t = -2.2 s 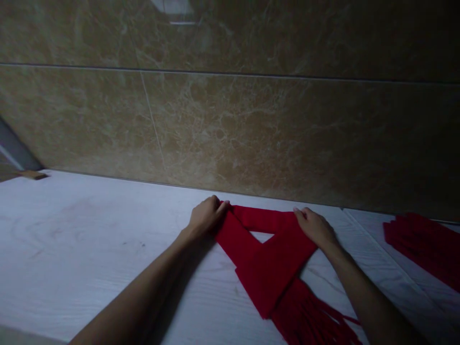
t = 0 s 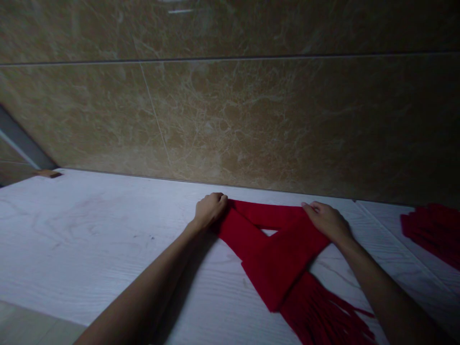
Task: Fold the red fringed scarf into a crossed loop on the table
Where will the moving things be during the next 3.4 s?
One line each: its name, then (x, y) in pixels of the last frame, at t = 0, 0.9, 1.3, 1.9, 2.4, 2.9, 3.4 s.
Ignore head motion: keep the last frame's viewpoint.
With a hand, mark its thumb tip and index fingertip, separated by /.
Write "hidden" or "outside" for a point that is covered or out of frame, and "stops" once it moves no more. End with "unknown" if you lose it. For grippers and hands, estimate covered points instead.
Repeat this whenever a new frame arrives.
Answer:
left hand: (224, 197)/(224, 206) (227, 195)/(227, 198) stops

